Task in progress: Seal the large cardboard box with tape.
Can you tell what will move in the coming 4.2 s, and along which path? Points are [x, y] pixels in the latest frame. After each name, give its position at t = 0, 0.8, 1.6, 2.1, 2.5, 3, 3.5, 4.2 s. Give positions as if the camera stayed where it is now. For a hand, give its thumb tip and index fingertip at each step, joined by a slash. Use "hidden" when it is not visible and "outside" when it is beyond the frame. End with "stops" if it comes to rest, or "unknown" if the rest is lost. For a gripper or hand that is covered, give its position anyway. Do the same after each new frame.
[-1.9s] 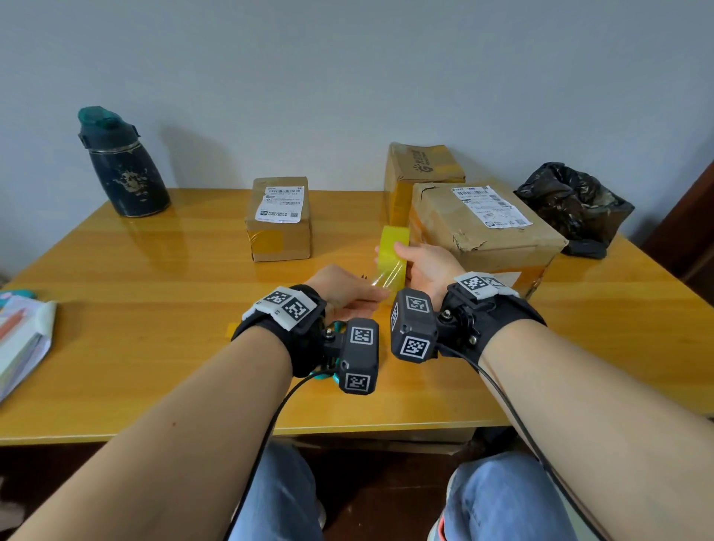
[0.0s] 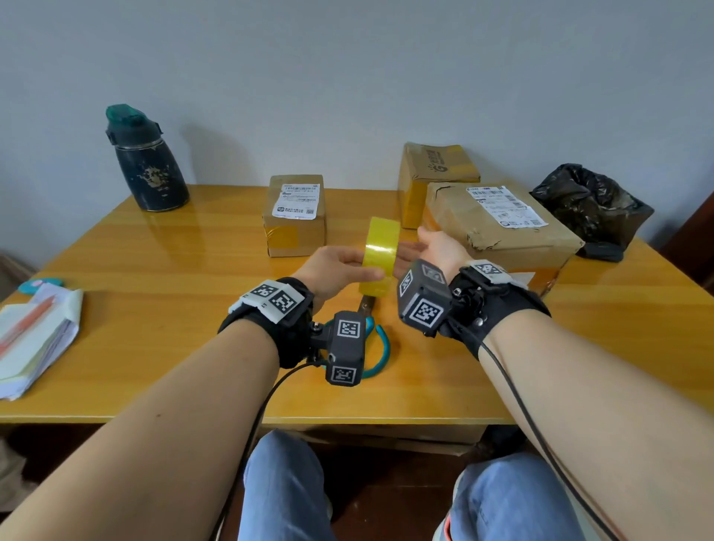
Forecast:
yellow tape roll: [380, 257] [350, 266] [356, 263] [340, 251] [354, 259] [376, 268] [380, 267] [389, 268]
teal-handled scissors: [371, 335] [389, 335] [422, 289] [430, 288] [451, 280] [469, 271] [468, 268] [480, 283]
left hand: [381, 275]/[379, 266] [367, 255]/[348, 257] [368, 236]/[363, 255] [348, 214]/[337, 232] [371, 233]/[363, 249] [390, 272]/[384, 267] [387, 289]/[392, 271] [389, 293]/[403, 274]
right hand: [418, 235]/[401, 252] [380, 343]/[407, 336] [386, 280]/[411, 300] [384, 287]/[425, 298] [396, 295]/[451, 254] [415, 287]/[468, 249] [417, 284]/[470, 255] [434, 284]/[488, 276]

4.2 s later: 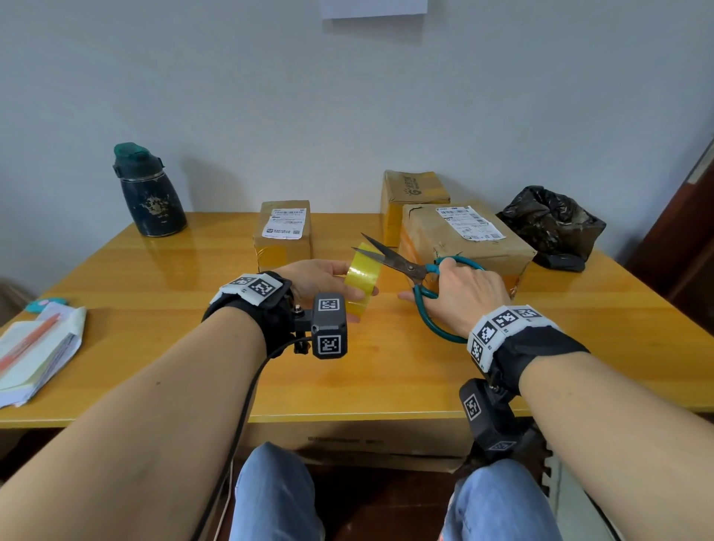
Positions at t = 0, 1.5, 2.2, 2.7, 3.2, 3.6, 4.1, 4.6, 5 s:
yellow tape roll: [363, 277] [375, 283] [354, 296] [314, 301] [309, 303] [304, 306] [298, 309] stops
teal-handled scissors: [424, 279] [425, 282] [429, 297] [395, 323] [411, 335] stops
strip of clear tape: hidden hidden hidden hidden [358, 302] [368, 270] [401, 270] [411, 270] [406, 261]
left hand: [362, 299]/[375, 282] [370, 308]/[380, 293] [358, 325]/[357, 312] [305, 318]/[302, 303] [356, 303]/[353, 294] [371, 272]/[372, 269] [399, 275]/[407, 269] [416, 274]/[417, 293] unknown
right hand: [402, 290]/[449, 282] [400, 295]/[446, 280] [406, 303]/[453, 304] [407, 336]/[423, 332] [396, 314]/[405, 315] [388, 265]/[382, 274] [404, 266]/[404, 267] [417, 264]/[412, 271] [421, 256]/[413, 257]

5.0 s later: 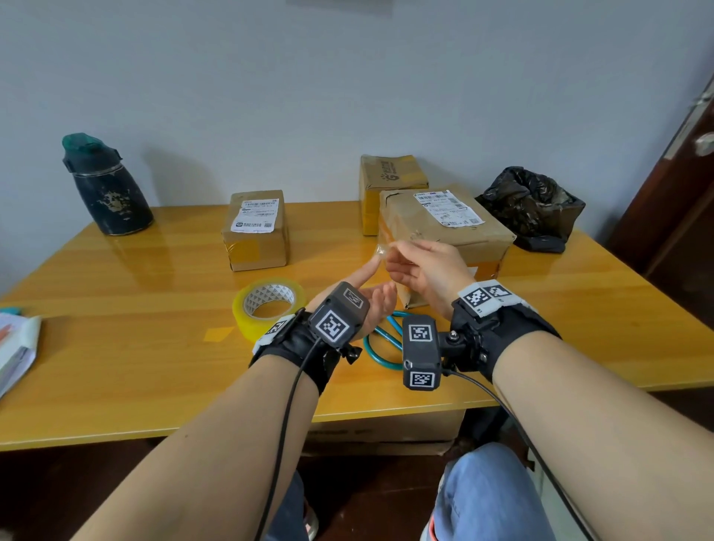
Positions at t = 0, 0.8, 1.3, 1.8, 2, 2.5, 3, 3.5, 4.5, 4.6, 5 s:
strip of clear tape: [382, 252] [374, 248] [383, 254] [397, 266] [392, 263] [400, 265] [392, 263] [409, 267] [429, 215] [434, 216] [435, 221]
right hand: [397, 246]/[389, 247] [378, 258]/[377, 252] [388, 256]/[386, 253] [403, 264]/[393, 259] [400, 264]/[390, 267] [415, 273]/[410, 265] [419, 273]/[409, 267] [430, 276]/[423, 268] [448, 217]/[457, 217] stops

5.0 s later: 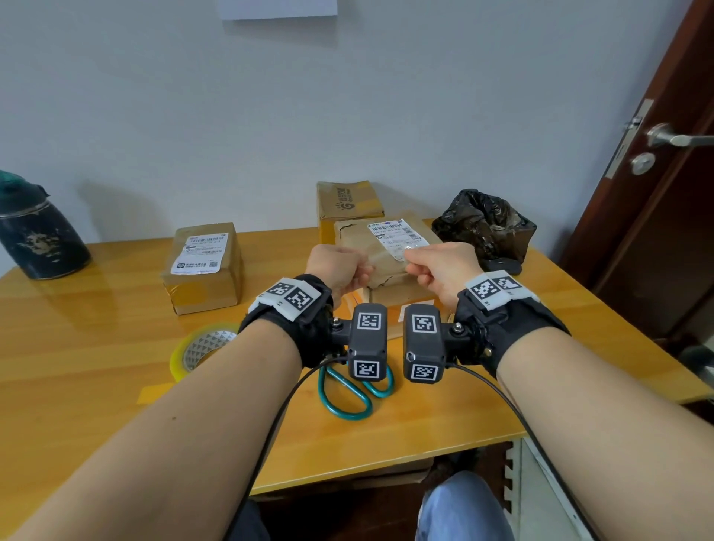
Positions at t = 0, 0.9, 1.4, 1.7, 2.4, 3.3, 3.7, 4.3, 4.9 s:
strip of clear tape: [386, 258] [349, 260] [350, 264] [363, 257] [376, 269] [379, 278] stops
left hand: [363, 259]/[365, 259] [324, 268]/[327, 267] [329, 270]/[330, 268] [347, 270]/[346, 267] [357, 278]/[355, 276] [368, 279]/[360, 287] [363, 283]/[352, 298] [369, 289]/[358, 302] [364, 292]/[356, 311]
right hand: [402, 256]/[409, 255] [364, 259]/[372, 259] [373, 259]/[375, 259] [388, 252]/[388, 257] [402, 262]/[406, 277] [396, 267]/[399, 271] [399, 268]/[401, 274] [405, 268]/[401, 266] [405, 270]/[396, 265]

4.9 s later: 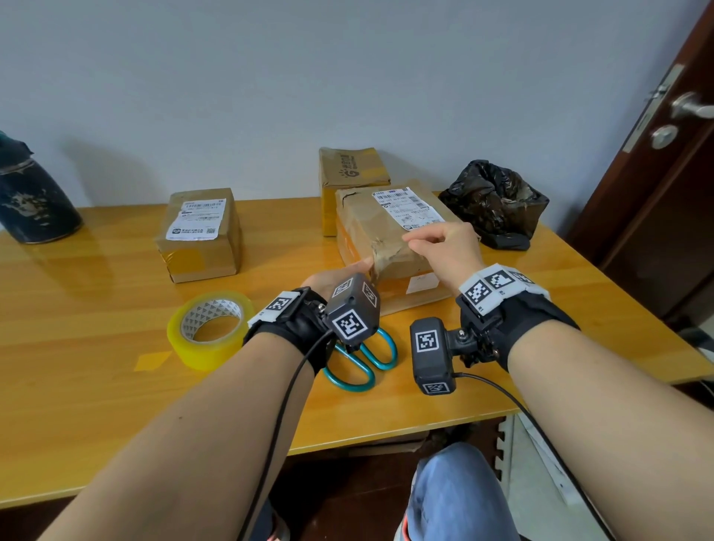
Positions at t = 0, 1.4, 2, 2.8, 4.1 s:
left hand: [370, 262]/[361, 282] [387, 262]/[395, 248] [396, 253]/[398, 246] [377, 264]/[375, 236] [374, 269]/[365, 263]
right hand: [414, 240]/[404, 234] [409, 252]/[404, 239] [393, 252]/[401, 249] [421, 233]/[399, 239] [375, 262]/[387, 256]

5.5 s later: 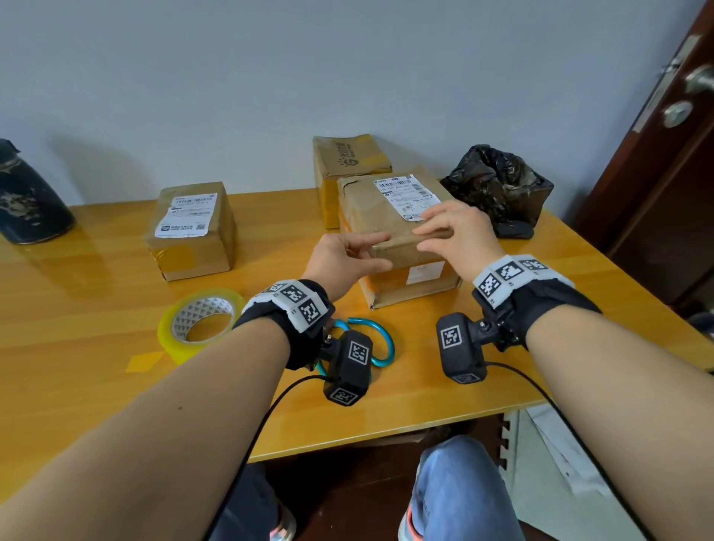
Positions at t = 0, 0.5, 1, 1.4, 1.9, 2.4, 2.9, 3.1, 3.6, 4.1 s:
yellow tape roll: [201, 325] [201, 325] [201, 325] [201, 325] [201, 325] [214, 320] [283, 275] [296, 269] [308, 283] [315, 296]
strip of clear tape: [399, 241] [401, 240] [402, 238] [400, 239] [372, 248] stops
left hand: [389, 257]/[389, 231] [384, 255]/[388, 231] [382, 245]/[381, 220] [381, 248]/[380, 225] [325, 267]/[308, 226] [224, 353]/[220, 328] [289, 296]/[281, 274] [308, 305]/[291, 278] [294, 267]/[303, 279] [315, 305]/[315, 290]
right hand: [417, 244]/[413, 229] [414, 248]/[410, 229] [417, 243]/[418, 229] [417, 244]/[416, 231] [381, 225]/[374, 199] [287, 313]/[286, 277] [284, 274]/[282, 268] [288, 243]/[287, 255] [304, 290]/[290, 270] [297, 268]/[295, 284]

